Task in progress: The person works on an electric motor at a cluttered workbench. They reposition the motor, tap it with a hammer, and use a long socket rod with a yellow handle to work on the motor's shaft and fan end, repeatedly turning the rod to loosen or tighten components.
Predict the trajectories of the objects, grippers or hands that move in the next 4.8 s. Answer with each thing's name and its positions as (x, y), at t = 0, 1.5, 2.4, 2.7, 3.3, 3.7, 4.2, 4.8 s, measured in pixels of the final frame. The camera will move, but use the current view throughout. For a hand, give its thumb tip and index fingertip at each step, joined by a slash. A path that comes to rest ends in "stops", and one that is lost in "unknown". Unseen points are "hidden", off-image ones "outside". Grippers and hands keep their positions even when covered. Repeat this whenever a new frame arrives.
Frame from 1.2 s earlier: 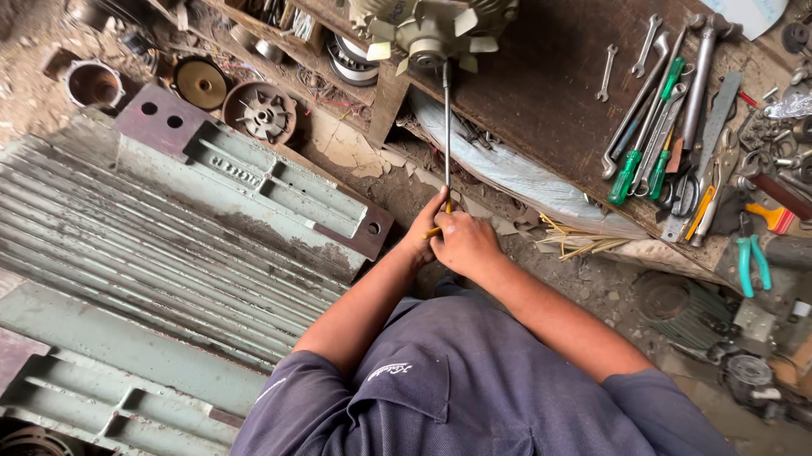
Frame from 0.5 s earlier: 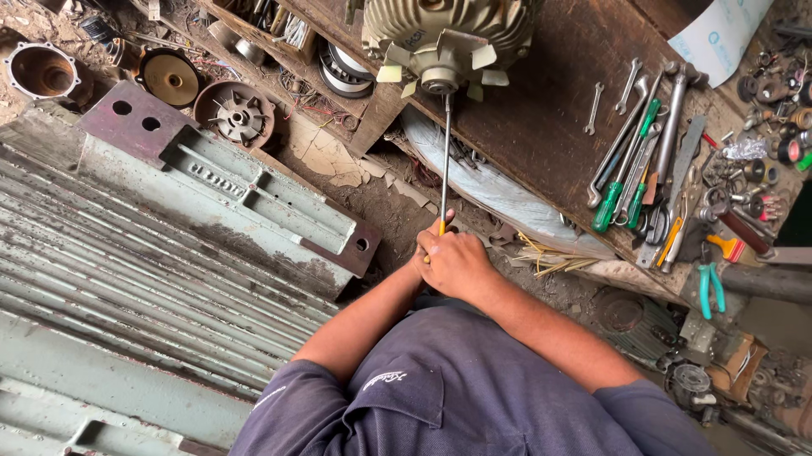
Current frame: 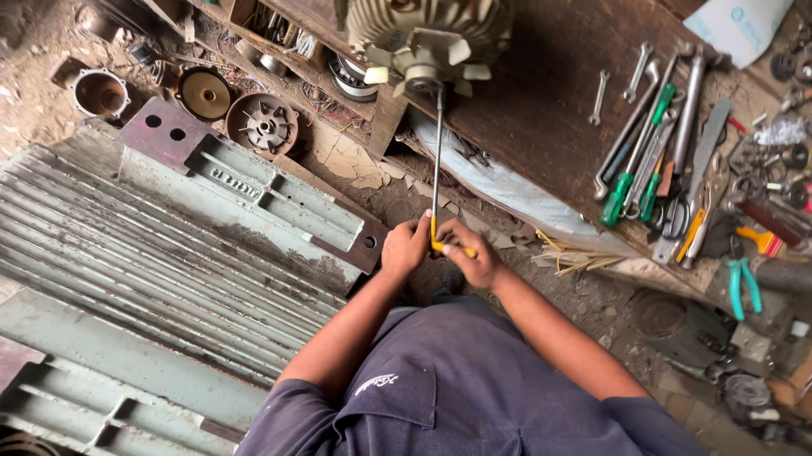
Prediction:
T-handle socket wrench with yellow handle: (436, 175) (432, 177) (419, 165) (420, 195) (451, 235) (433, 253) (418, 258) (425, 233)
left hand: (428, 213)/(423, 236) (407, 211)/(443, 228) (395, 198)/(424, 206) (431, 219)/(440, 228) (451, 219)/(440, 194) (430, 254)/(425, 249) (423, 256)/(422, 254) (403, 238)/(400, 228)
right hand: (450, 248)/(444, 239) (401, 243)/(420, 246) (403, 237)/(408, 220) (426, 292)/(446, 272) (461, 267)/(470, 265) (460, 277)/(461, 272) (449, 286)/(453, 285) (462, 255)/(466, 252)

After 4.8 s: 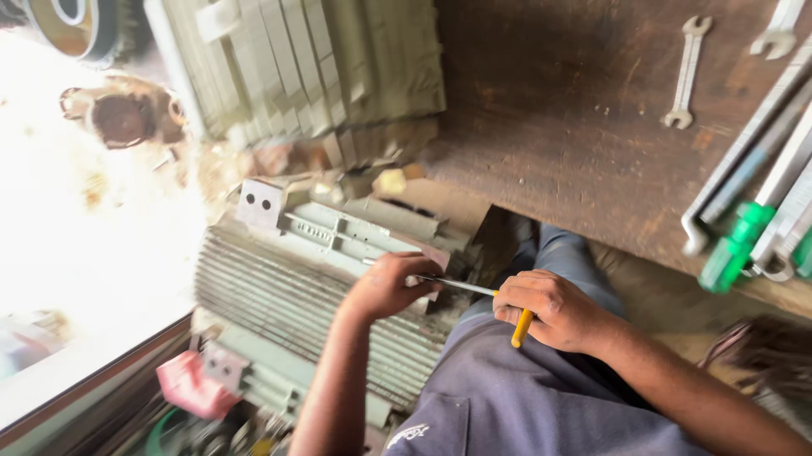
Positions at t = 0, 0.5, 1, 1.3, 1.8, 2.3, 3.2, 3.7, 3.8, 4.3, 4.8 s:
T-handle socket wrench with yellow handle: (459, 285) (574, 382) (567, 220) (613, 240) (548, 257) (552, 254) (605, 241) (638, 247) (664, 238) (633, 261) (578, 288)
olive-green finned electric motor with fan: (304, 63) (304, 63) (334, 30) (345, 45) (356, 151) (356, 151) (356, 151) (405, 113) (409, 120) (367, 138) (367, 138)
left hand: (439, 289)/(438, 275) (256, 113)/(243, 86) outside (250, 53)/(289, 5) (420, 181)/(431, 160) (524, 218)/(545, 210) (347, 181)/(322, 175) (374, 100)/(355, 81) (377, 98)/(362, 81) (472, 257)/(499, 245) (561, 299)/(585, 287)
right hand: (497, 316)/(504, 310) (614, 419)/(581, 388) (685, 345)/(690, 290) (747, 366)/(744, 316) (629, 360)/(616, 344) (601, 343)/(592, 340) (614, 359)/(647, 344) (702, 412)/(696, 375) outside/(721, 387) (772, 366)/(672, 350) (621, 429)/(586, 446)

